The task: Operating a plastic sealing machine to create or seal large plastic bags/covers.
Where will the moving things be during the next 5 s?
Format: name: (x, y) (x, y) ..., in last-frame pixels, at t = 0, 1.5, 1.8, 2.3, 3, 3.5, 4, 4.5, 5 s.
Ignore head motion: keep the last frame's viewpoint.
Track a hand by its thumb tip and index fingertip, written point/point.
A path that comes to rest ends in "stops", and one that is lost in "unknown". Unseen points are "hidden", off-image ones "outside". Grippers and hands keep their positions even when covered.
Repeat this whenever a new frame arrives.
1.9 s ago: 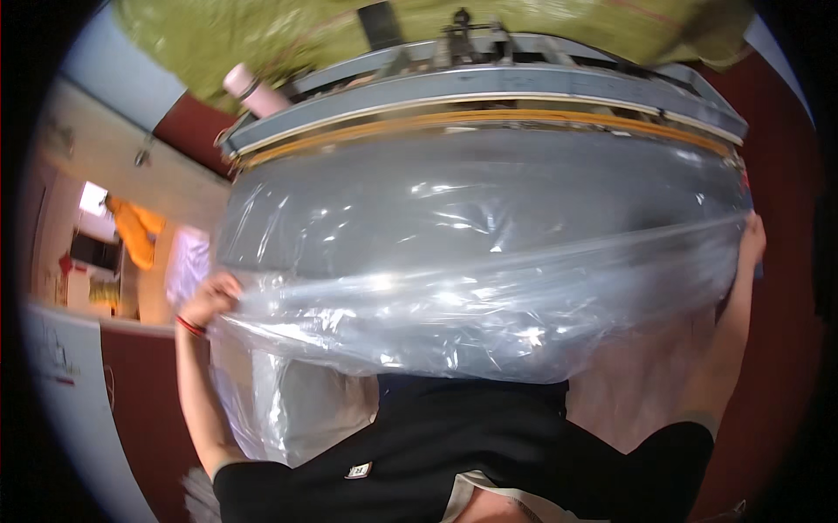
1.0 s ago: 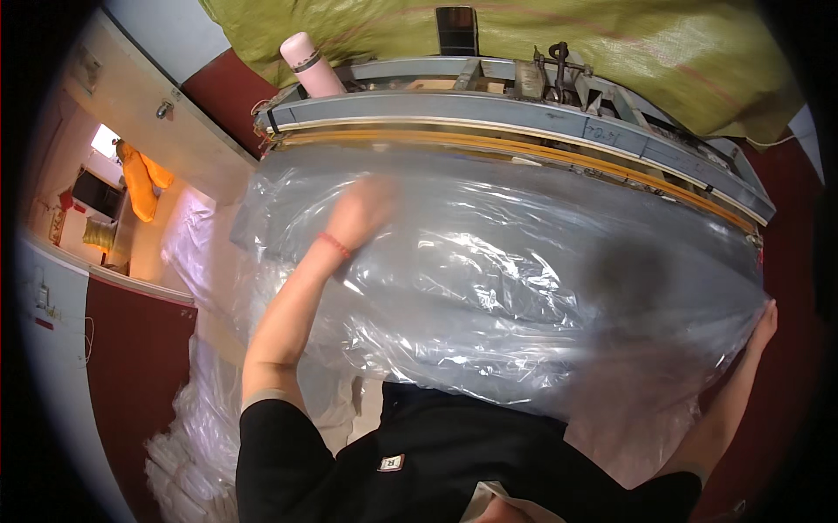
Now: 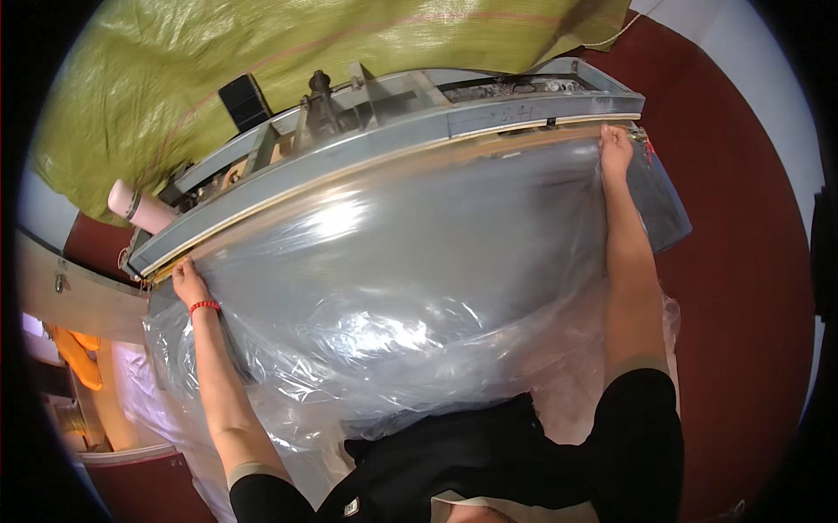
large clear plastic sheet: (412, 294) (391, 339) (395, 332) (396, 335) (392, 330) (391, 329) (397, 306) (388, 303) (384, 317)
left hand: (185, 257)/(191, 264) (289, 387)/(255, 351) (265, 329)/(237, 299) (250, 301)/(227, 277) (220, 281)/(212, 277) (225, 273)/(219, 275) (183, 267)/(187, 270) (172, 266)/(177, 269) (202, 299)/(198, 300)
right hand: (604, 126)/(603, 132) (646, 209)/(652, 216) (646, 207)/(653, 215) (647, 209)/(655, 216) (647, 208)/(655, 216) (647, 206)/(654, 215) (615, 148)/(612, 152) (595, 126)/(597, 130) (619, 182)/(624, 193)

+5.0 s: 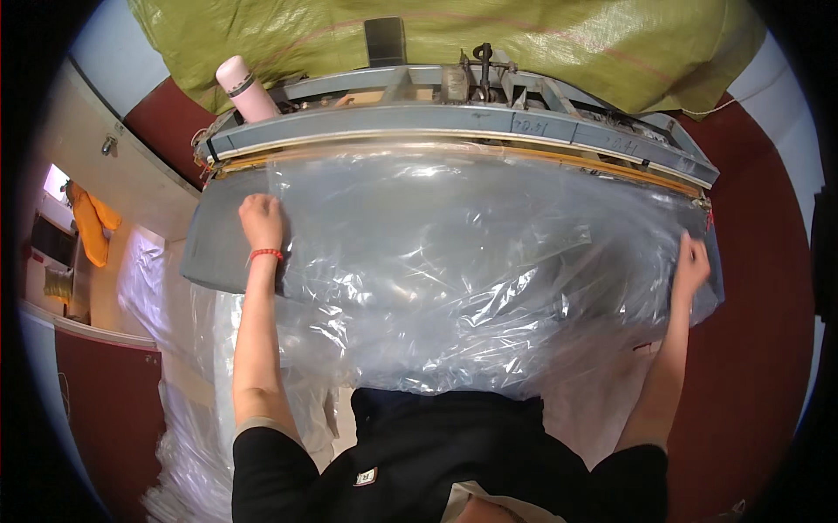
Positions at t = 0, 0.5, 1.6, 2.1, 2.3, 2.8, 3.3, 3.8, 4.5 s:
large clear plastic sheet: (465, 275) (449, 308) (425, 266) (415, 270) (430, 257) (545, 332) stops
large clear plastic sheet: hidden (160, 307) (160, 307) (160, 307) (160, 307) (196, 343) (147, 422) (218, 397) (288, 285)
left hand: (274, 200)/(268, 199) (394, 256)/(405, 237) (172, 224)/(159, 220) (230, 205)/(215, 192) (163, 232)/(164, 219) (219, 371)/(219, 370) (197, 388)/(191, 384) (273, 399)/(271, 374) (256, 460)/(252, 450)
right hand: (685, 236)/(685, 248) (633, 298)/(637, 301) (718, 241)/(716, 242) (713, 243)/(719, 250) (726, 234)/(735, 243) (681, 164)/(684, 157) (251, 397)/(222, 362) (451, 196)/(382, 158) (498, 221)/(464, 209)

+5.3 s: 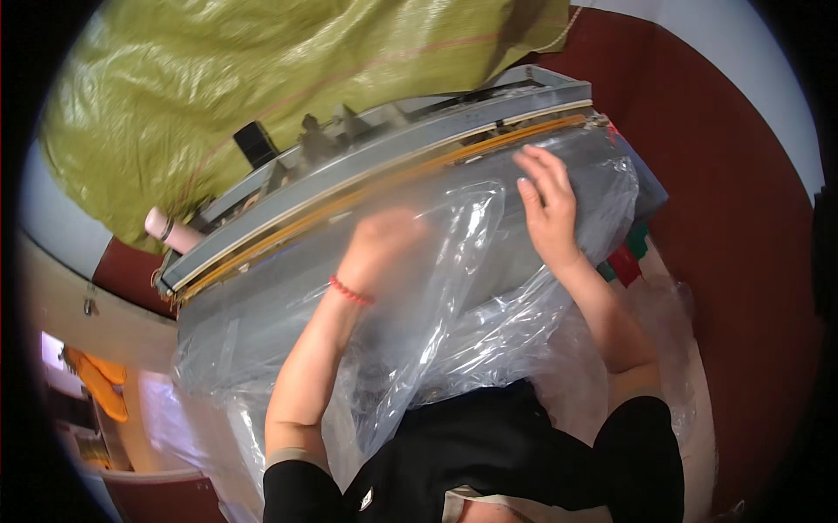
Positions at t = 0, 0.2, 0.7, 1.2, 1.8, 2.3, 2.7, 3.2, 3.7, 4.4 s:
large clear plastic sheet: (511, 320) (511, 320) hidden hidden (415, 313) (409, 309) (418, 300) (414, 295) (413, 303) (441, 318)
large clear plastic sheet: (399, 301) (414, 290) (473, 275) (469, 274) (395, 336) (393, 336) (392, 318) (393, 286) (378, 299) (421, 334)
left hand: (423, 225)/(421, 229) (419, 222)/(417, 225) (343, 289)/(340, 291) (283, 298)/(274, 303) (266, 286)/(267, 285) (289, 287)/(282, 287) (231, 270)/(240, 269) (220, 268)/(223, 275) (215, 273)/(215, 274) (281, 355)/(258, 327)
right hand: (512, 195)/(511, 168) (524, 199)/(482, 208) (600, 174)/(604, 177) (631, 168)/(635, 172) (641, 168)/(647, 170) (681, 159)/(676, 159) (654, 135)/(649, 131) (559, 122)/(561, 126) (580, 122)/(586, 122) (568, 159)/(573, 161)

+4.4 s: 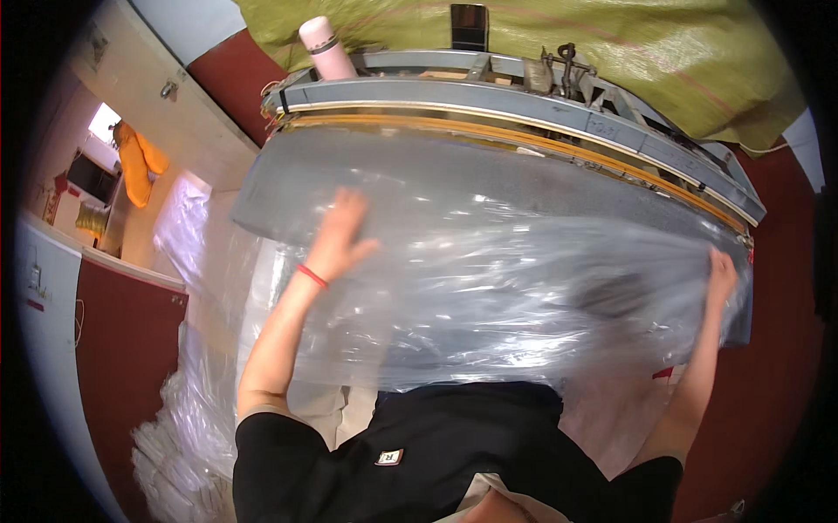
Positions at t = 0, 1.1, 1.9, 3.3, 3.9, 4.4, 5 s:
large clear plastic sheet: (517, 294) (501, 299) (494, 289) (533, 259) (535, 254) (529, 289) (501, 274)
large clear plastic sheet: (504, 301) (489, 305) (482, 297) (525, 262) (528, 257) (515, 289) (485, 277)
left hand: (374, 242)/(369, 201) (340, 247)/(340, 238) (325, 187)/(317, 172) (312, 124)/(314, 132) (313, 121)/(313, 125) (286, 228)/(279, 222) (230, 242)/(237, 236)
right hand: (715, 251)/(716, 254) (733, 277)/(734, 280) (735, 278)/(735, 282) (729, 219)/(728, 223) (734, 226)/(736, 227) (748, 344)/(749, 360) (670, 192)/(667, 178)

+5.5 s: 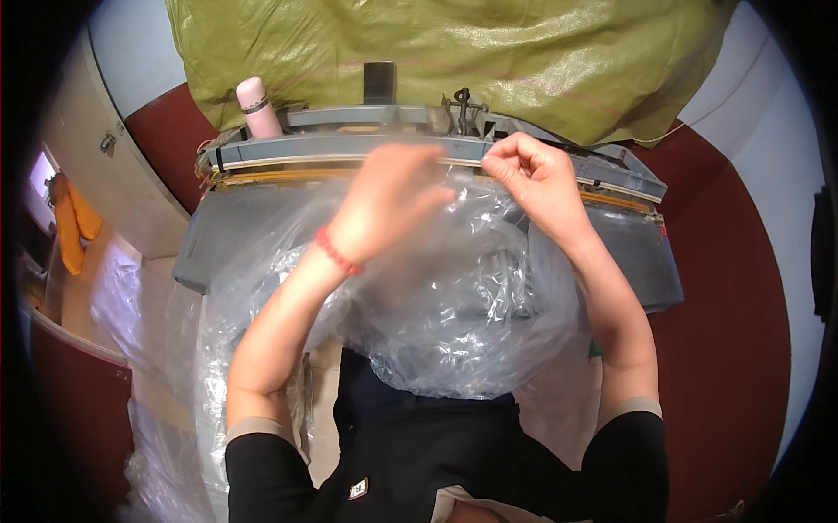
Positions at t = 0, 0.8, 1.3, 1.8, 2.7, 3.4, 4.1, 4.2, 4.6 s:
large clear plastic sheet: (439, 301) (418, 314) (429, 368) (432, 313) (503, 326) (424, 342) (433, 319) (434, 314) (452, 309)
large clear plastic sheet: (426, 301) (403, 303) (418, 376) (427, 312) (496, 327) (418, 342) (427, 319) (428, 320) (446, 315)
left hand: (441, 194)/(440, 158) (358, 308)/(374, 310) (220, 380)/(220, 372) (229, 227)/(222, 220) (599, 375)/(600, 363) (126, 266)/(116, 246) (307, 263)/(304, 230) (310, 250)/(306, 227) (308, 215)/(305, 211)
right hand: (491, 162)/(494, 161) (482, 171)/(471, 174) (737, 335)/(738, 337) (670, 262)/(674, 266) (665, 259)/(667, 267) (667, 260)/(671, 265) (675, 262)/(676, 270) (682, 266)/(680, 272) (723, 282)/(718, 278)

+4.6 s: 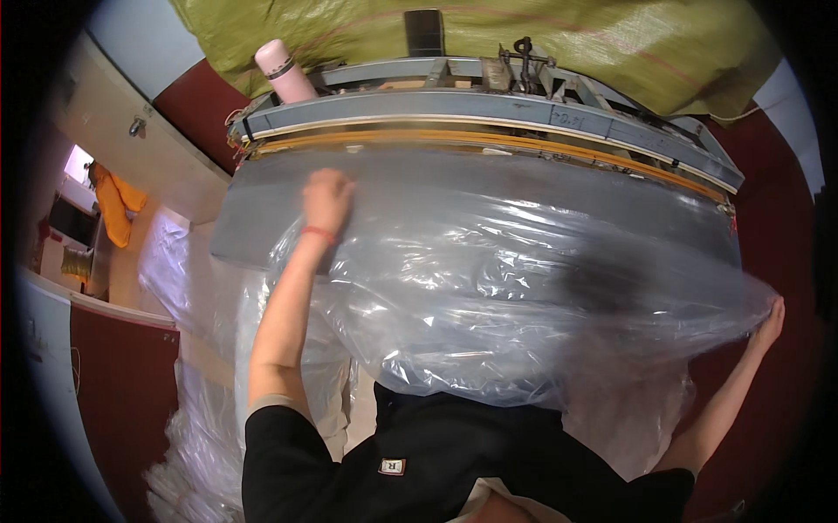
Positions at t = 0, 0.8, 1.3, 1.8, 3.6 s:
large clear plastic sheet: (504, 294) (525, 243) (518, 253) (469, 298) (445, 259)
large clear plastic sheet: (498, 301) (518, 246) (510, 257) (462, 298) (433, 260)
left hand: (346, 183)/(342, 179) (285, 145)/(285, 152) (292, 152)/(292, 150) (314, 226)/(311, 219) (211, 214)/(200, 196)
right hand: (780, 298)/(776, 291) (714, 194)/(714, 199) (726, 202)/(722, 202) (573, 169)/(579, 134) (745, 281)/(744, 286)

